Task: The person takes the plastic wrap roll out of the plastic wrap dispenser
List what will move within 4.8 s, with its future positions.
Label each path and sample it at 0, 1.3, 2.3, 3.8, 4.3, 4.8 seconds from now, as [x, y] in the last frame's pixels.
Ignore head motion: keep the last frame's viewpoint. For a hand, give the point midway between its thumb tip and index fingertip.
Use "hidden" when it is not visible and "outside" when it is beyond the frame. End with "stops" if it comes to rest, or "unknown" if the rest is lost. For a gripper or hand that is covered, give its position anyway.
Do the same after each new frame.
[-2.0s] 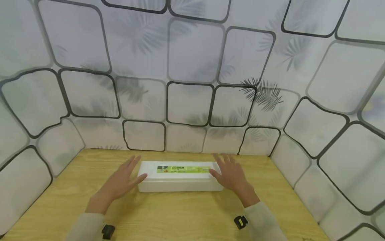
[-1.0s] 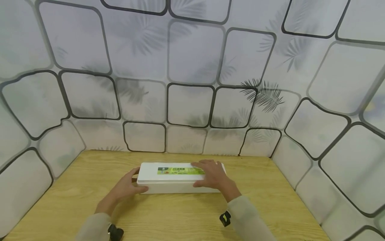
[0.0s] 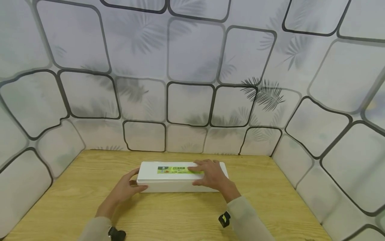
white dispenser lid with green label: [182, 171] [223, 160] [255, 168] [260, 175] stops
right hand: [190, 176] [229, 167] [258, 174] [259, 178] [240, 165] [219, 161]

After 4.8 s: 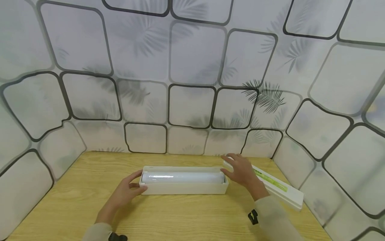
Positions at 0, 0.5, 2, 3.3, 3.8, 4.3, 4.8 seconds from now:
plastic wrap roll: [183, 177] [183, 177] [183, 177] [183, 177] [181, 176] [180, 174] [179, 169]
right hand: [220, 163] [203, 169] [189, 178] [187, 176] [185, 174] [184, 172] [185, 166]

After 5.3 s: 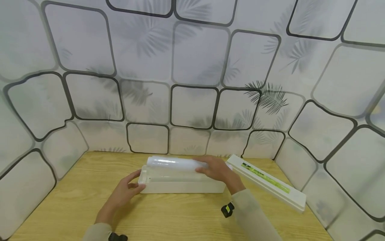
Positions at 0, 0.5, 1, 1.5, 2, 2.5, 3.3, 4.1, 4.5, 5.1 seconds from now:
plastic wrap roll: [188, 165] [197, 167] [205, 168] [216, 167] [224, 167] [231, 169] [240, 173] [247, 175] [251, 175] [252, 179]
right hand: [195, 164] [204, 166] [213, 167] [222, 167] [230, 167] [237, 169] [246, 174] [253, 176] [256, 176] [258, 180]

